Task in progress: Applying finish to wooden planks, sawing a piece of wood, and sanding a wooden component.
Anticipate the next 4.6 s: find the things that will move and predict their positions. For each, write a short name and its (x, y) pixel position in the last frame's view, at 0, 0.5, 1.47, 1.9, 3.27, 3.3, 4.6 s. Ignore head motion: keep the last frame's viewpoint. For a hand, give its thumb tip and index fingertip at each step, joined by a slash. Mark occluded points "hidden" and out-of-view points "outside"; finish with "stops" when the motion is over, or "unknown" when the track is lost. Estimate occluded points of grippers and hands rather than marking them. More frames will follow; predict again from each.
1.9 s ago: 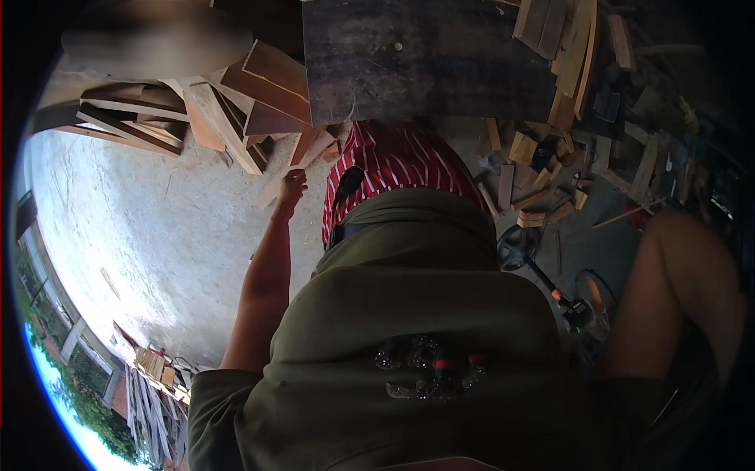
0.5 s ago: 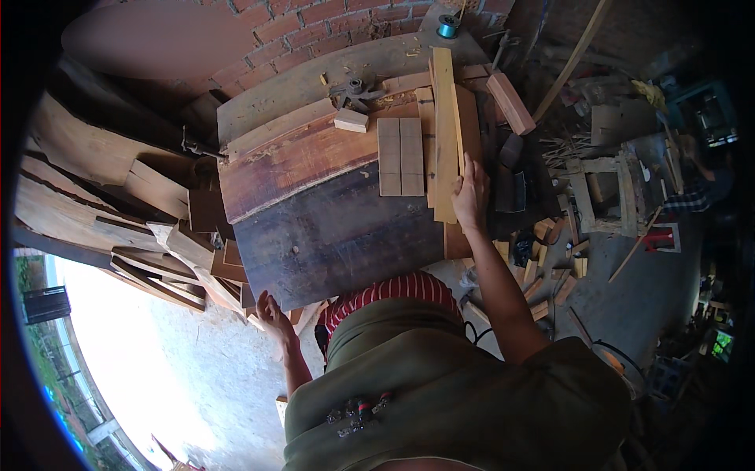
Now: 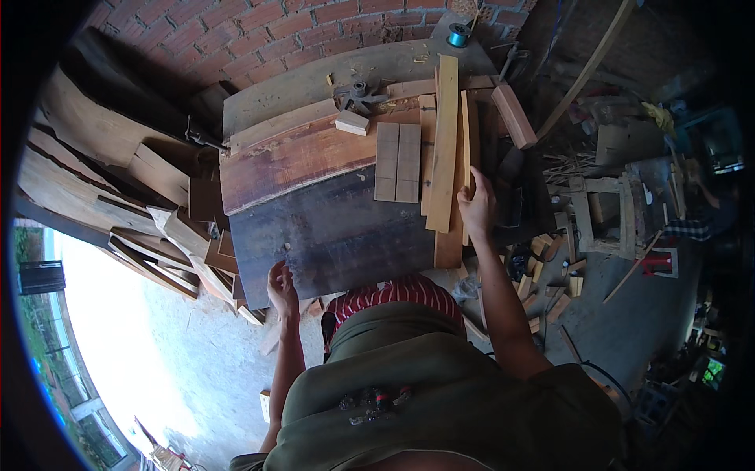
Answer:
long pale wavy-edged plank: (226, 244) (226, 244) (226, 244) (226, 244) (256, 254) (256, 254) (191, 333)
narrow yellow wooden slat: (466, 153) (490, 162) stops
left hand: (285, 267)/(284, 261) (360, 215)/(355, 201) (408, 199)/(399, 184) (349, 230)/(344, 217) (239, 237)/(233, 230) (240, 237)/(234, 231) (173, 413)/(176, 408)
right hand: (466, 188)/(474, 166) (493, 201)/(500, 185) (520, 210)/(526, 205) (538, 213)/(537, 212) (302, 246)/(291, 206) (302, 246)/(292, 206) (369, 148)/(368, 139)

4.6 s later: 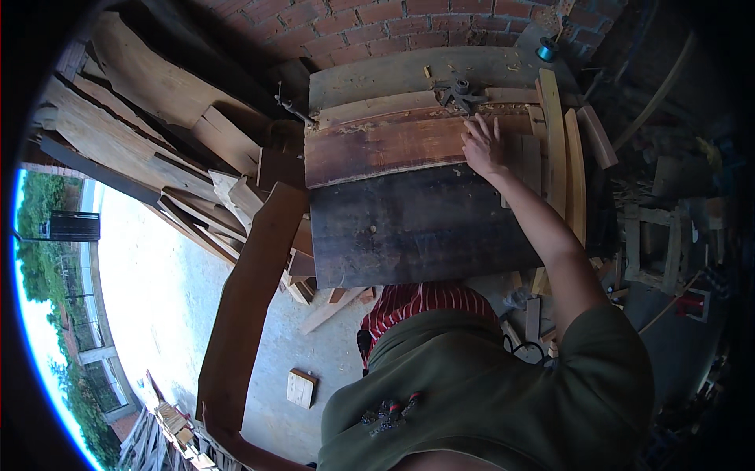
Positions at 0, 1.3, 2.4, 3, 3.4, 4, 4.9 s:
long pale wavy-edged plank: (248, 304) (360, 232) (390, 217) (389, 214) (394, 223) (393, 224) (394, 217)
dark gray sandpaper piece: (596, 184) (596, 184) (596, 184) (602, 174) (571, 200) (403, 245) (450, 216)
left hand: (209, 384)/(212, 378) (347, 333)/(353, 320) (398, 319)/(400, 321) (392, 304)/(393, 303) (399, 296)/(399, 299) (394, 294)/(399, 294) (391, 289)/(397, 292)
right hand: (463, 146)/(463, 136) (377, 227)/(374, 226) (589, 212)/(590, 204) (592, 177)/(605, 180) (575, 188)/(567, 185) (404, 255)/(409, 234) (459, 227)/(461, 212)

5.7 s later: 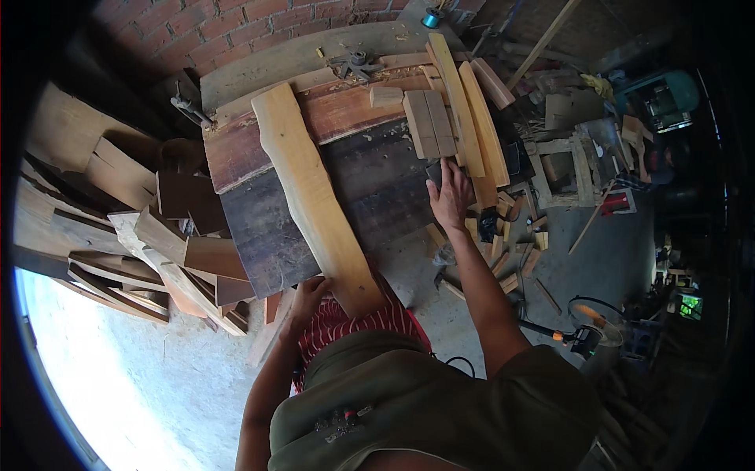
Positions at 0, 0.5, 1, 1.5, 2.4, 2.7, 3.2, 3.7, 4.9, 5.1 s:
long pale wavy-edged plank: (313, 198) (304, 197) (296, 201) (303, 195) stops
reddish wooden sanding block: (492, 84) (492, 84) (495, 87) (409, 180) (340, 237) (342, 240) (326, 245) (329, 229) (294, 91) (297, 122)
left hand: (329, 279)/(335, 282) (330, 286)/(335, 291) (333, 293)/(331, 297) (321, 242)/(316, 224) (318, 233)/(328, 220) (328, 240)/(330, 223) (318, 243)/(325, 224) (332, 253)/(321, 235) (295, 96)/(274, 84) (297, 132)/(272, 117)
right hand: (432, 180)/(444, 162) (500, 117)/(514, 109) (493, 101)/(507, 100) (435, 203)/(395, 204) (360, 235)/(350, 221) (370, 238)/(347, 240) (340, 258)/(343, 225) (329, 256)/(344, 222) (287, 110)/(292, 78) (294, 147)/(294, 112)

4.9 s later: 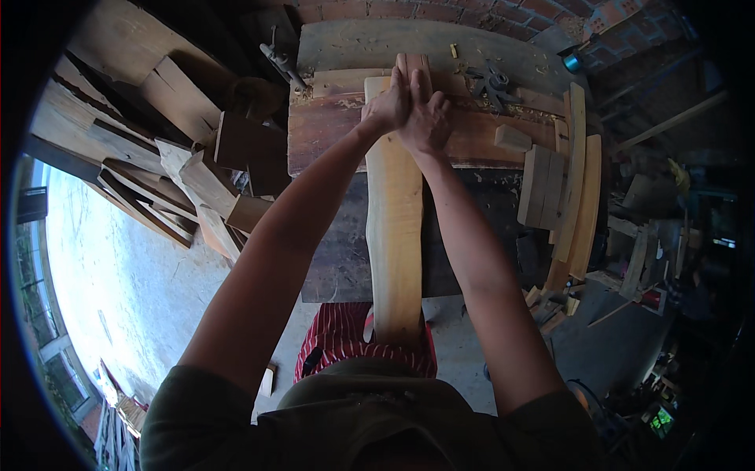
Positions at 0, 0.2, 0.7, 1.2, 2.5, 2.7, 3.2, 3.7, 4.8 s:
reddish wooden sanding block: (414, 85) (408, 125) (389, 226) (381, 120) (403, 182) (398, 272) (389, 107) (404, 260) (401, 263)
left hand: (415, 93)/(392, 67) (405, 138)/(380, 107) (389, 240)/(361, 211) (378, 125)/(352, 101) (393, 204)/(376, 161) (390, 294)/(372, 250) (387, 116)/(368, 81) (398, 283)/(381, 241) (398, 286)/(375, 243)
right hand: (401, 107)/(420, 73) (396, 153)/(411, 116) (388, 257)/(387, 219) (374, 148)/(376, 107) (387, 224)/(400, 180) (389, 303)/(393, 268) (378, 141)/(382, 96) (397, 291)/(398, 256) (394, 293)/(394, 261)

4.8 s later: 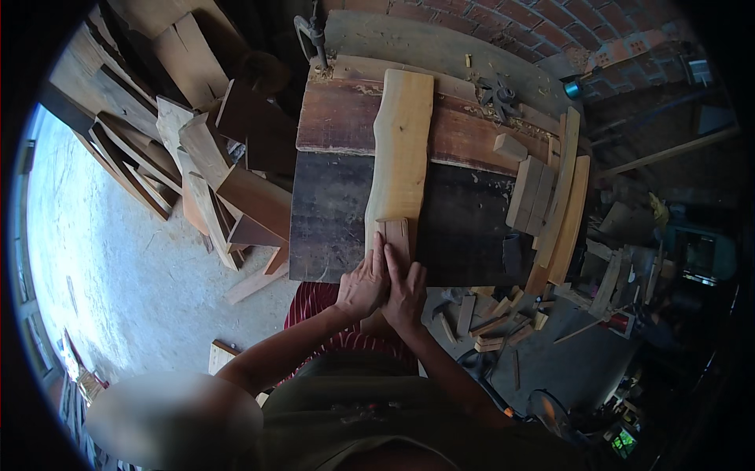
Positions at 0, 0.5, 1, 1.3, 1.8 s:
reddish wooden sanding block: (394, 248) (435, 75) (388, 254) (391, 177) (397, 138)
left hand: (388, 272)/(371, 227) (428, 82)/(419, 52) (385, 281)/(368, 237) (385, 202)/(367, 156) (387, 152)/(374, 113)
right hand: (383, 279)/(390, 245) (416, 96)/(431, 63) (381, 280)/(388, 250) (384, 210)/(387, 171) (381, 166)/(391, 129)

